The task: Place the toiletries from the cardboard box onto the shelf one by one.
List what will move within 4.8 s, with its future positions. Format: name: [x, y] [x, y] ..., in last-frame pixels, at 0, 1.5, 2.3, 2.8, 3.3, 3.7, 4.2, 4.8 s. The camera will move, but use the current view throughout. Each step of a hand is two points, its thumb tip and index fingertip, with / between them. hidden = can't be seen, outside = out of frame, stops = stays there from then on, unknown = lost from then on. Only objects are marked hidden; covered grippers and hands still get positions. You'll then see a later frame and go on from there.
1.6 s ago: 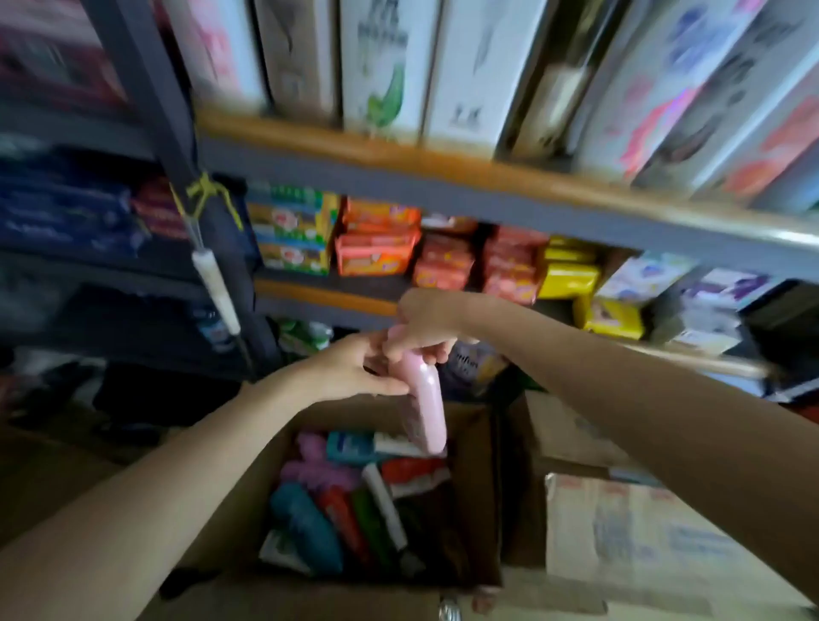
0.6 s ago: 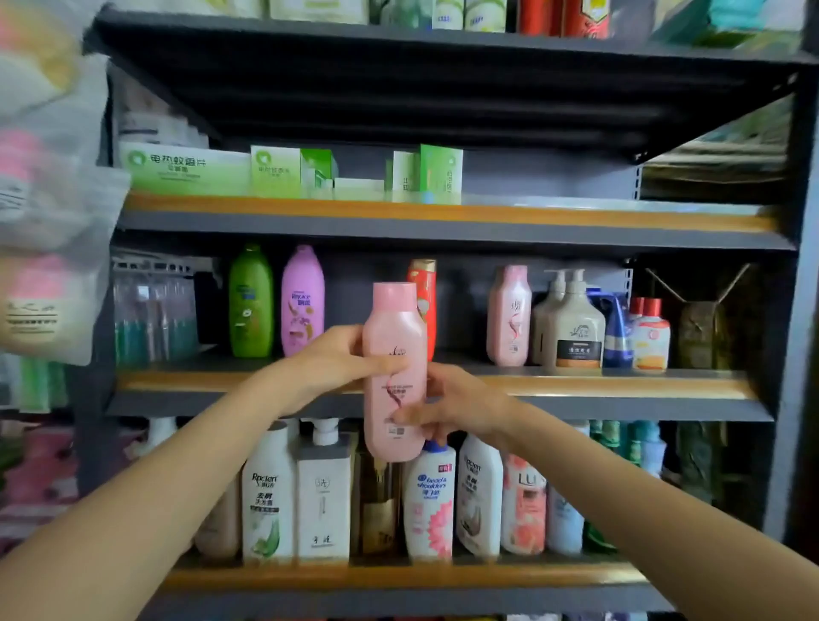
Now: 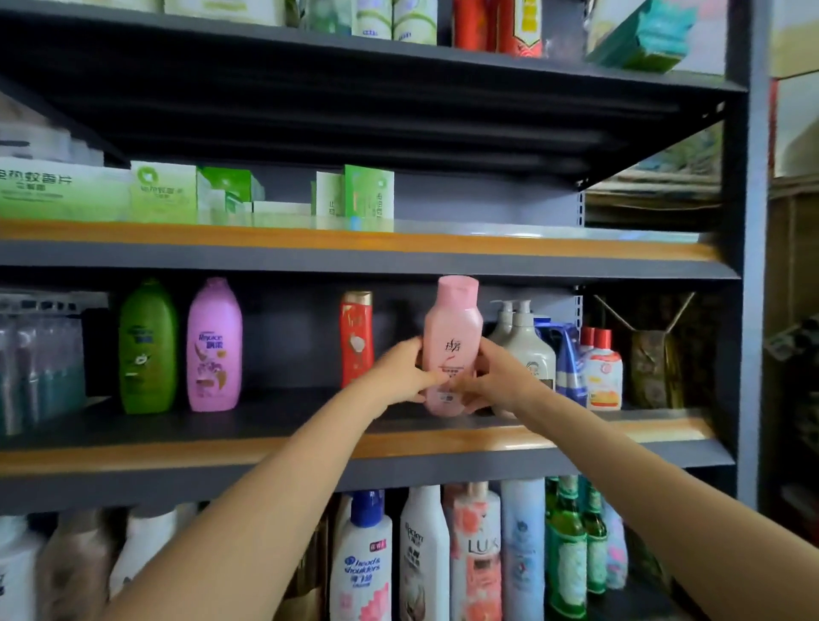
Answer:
white shampoo bottle with green aloe label: outside outside outside outside outside outside [290, 329] [272, 361]
left hand: [447, 376]/[443, 348] [356, 432]/[376, 397] outside outside outside outside/[150, 610] [208, 384]/[234, 366] [222, 391]/[248, 376]
right hand: [445, 388]/[446, 356] [383, 422]/[379, 415] outside outside outside outside/[148, 594] [271, 373]/[303, 330] [257, 386]/[279, 367]

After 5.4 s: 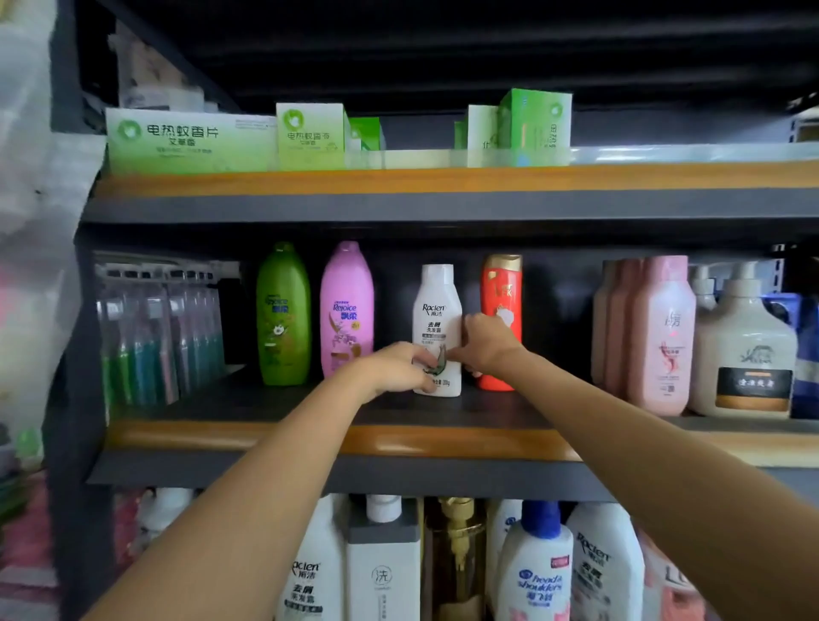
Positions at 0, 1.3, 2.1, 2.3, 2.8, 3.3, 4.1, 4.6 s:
white shampoo bottle with green aloe label: [438, 330] hidden hidden hidden [433, 396] hidden hidden hidden
white shampoo bottle with coconut label: outside outside outside outside outside [483, 470] [476, 337] [467, 331]
left hand: [434, 388]/[438, 362] outside outside outside outside [455, 488]/[469, 429] [458, 392]/[451, 365] [441, 390]/[433, 354]
right hand: [446, 352]/[457, 344] outside outside outside outside [445, 288]/[473, 306] [470, 364]/[476, 346] [478, 390]/[480, 362]

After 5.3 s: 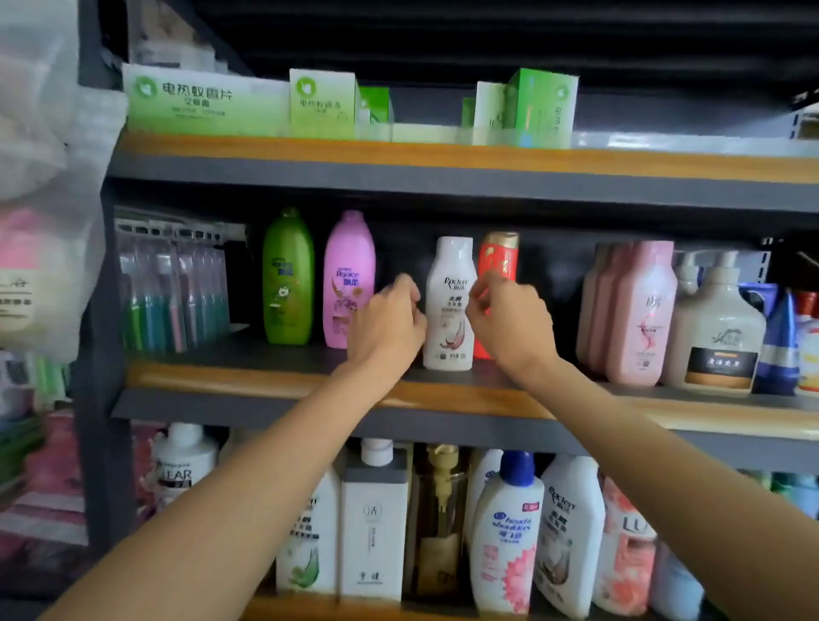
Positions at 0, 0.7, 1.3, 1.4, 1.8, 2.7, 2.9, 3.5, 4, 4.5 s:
red bottle with gold cap: outside outside outside outside outside [403, 282] [489, 288] [511, 311] [504, 308] [500, 293]
left hand: [409, 307]/[414, 295] outside outside outside outside [394, 338]/[393, 287] [485, 336]/[481, 288] [494, 333]/[496, 308] [442, 330]/[457, 309] [419, 363]/[440, 334]
right hand: [470, 301]/[472, 296] outside outside outside outside [360, 333]/[375, 307] [457, 330]/[477, 288] [488, 345]/[527, 324] [476, 339]/[517, 318] [481, 326]/[487, 308]

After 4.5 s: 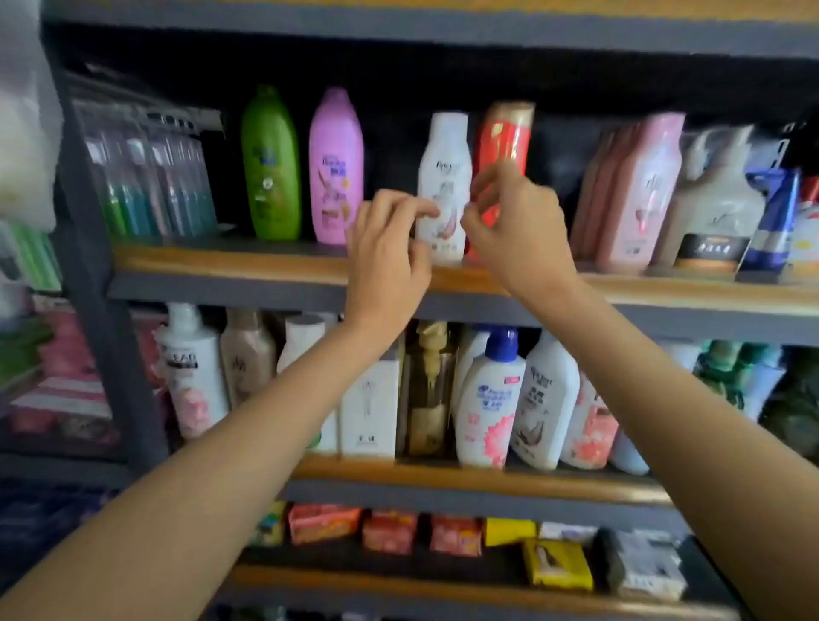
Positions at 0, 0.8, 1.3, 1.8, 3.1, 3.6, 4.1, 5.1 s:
teal Rejoice shampoo bottle: outside outside outside outside [266, 329] [305, 122] [324, 180] [260, 176]
left hand: [406, 240]/[428, 212] outside outside outside [260, 233]/[278, 244] [278, 163]/[290, 135] [313, 217]/[308, 188] [249, 212]/[247, 187]
right hand: [470, 201]/[478, 184] outside outside outside [251, 375]/[245, 363] [285, 162]/[295, 108] [303, 193]/[328, 179] [240, 203]/[278, 196]

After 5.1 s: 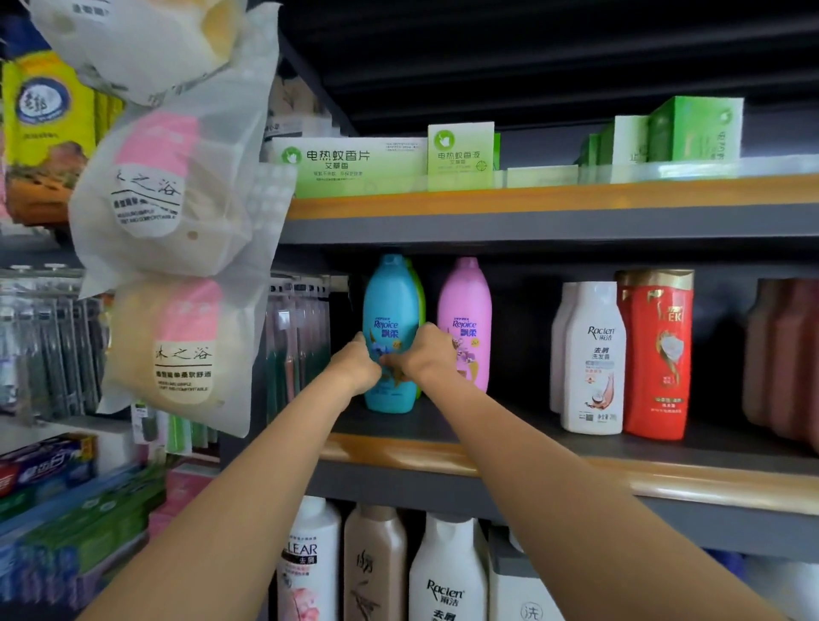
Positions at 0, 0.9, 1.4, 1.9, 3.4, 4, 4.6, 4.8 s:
teal Rejoice shampoo bottle: [392, 333] hidden hidden hidden [404, 306] stops
teal Rejoice shampoo bottle: outside outside outside outside [460, 308] [398, 338] [371, 337] [381, 334]
left hand: [384, 370]/[379, 343] outside outside outside [439, 368]/[421, 309] [390, 380]/[370, 311] [362, 386]/[338, 321] [358, 388]/[348, 323]
right hand: [376, 361]/[407, 351] outside outside outside [438, 389]/[451, 316] [387, 393]/[407, 355] [359, 375]/[393, 357] [358, 378]/[393, 357]

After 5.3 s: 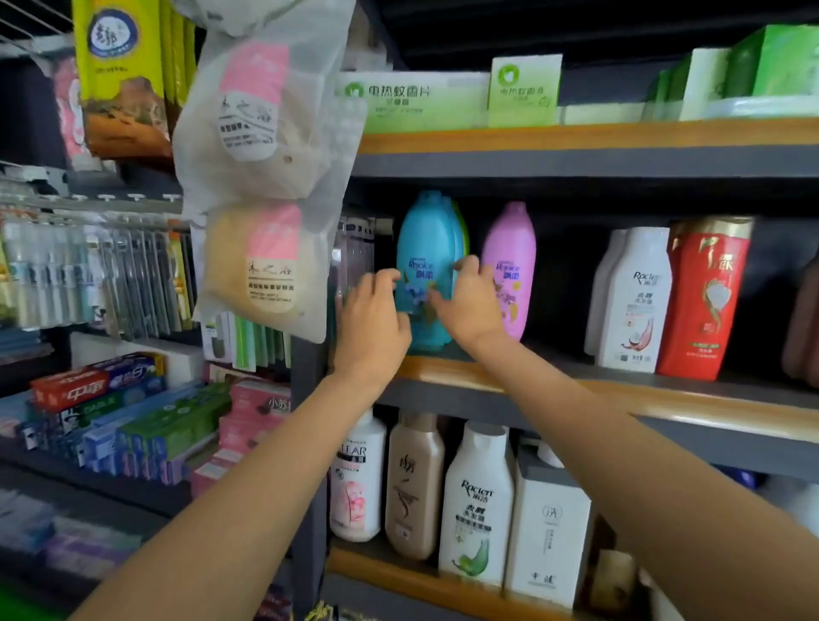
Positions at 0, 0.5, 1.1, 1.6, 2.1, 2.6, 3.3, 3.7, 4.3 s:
bright pink Rejoice shampoo bottle: outside outside outside outside outside [563, 262] [517, 282] [512, 281] [501, 279]
left hand: [394, 311]/[397, 274] outside outside outside outside/[514, 599] [555, 321]/[544, 281] [507, 309]/[491, 286] [488, 326]/[481, 279] [475, 331]/[490, 279]
right hand: [428, 291]/[456, 269] outside outside outside outside/[469, 593] [545, 343]/[552, 281] [513, 321]/[523, 293] [501, 313]/[522, 300] [493, 304]/[519, 295]

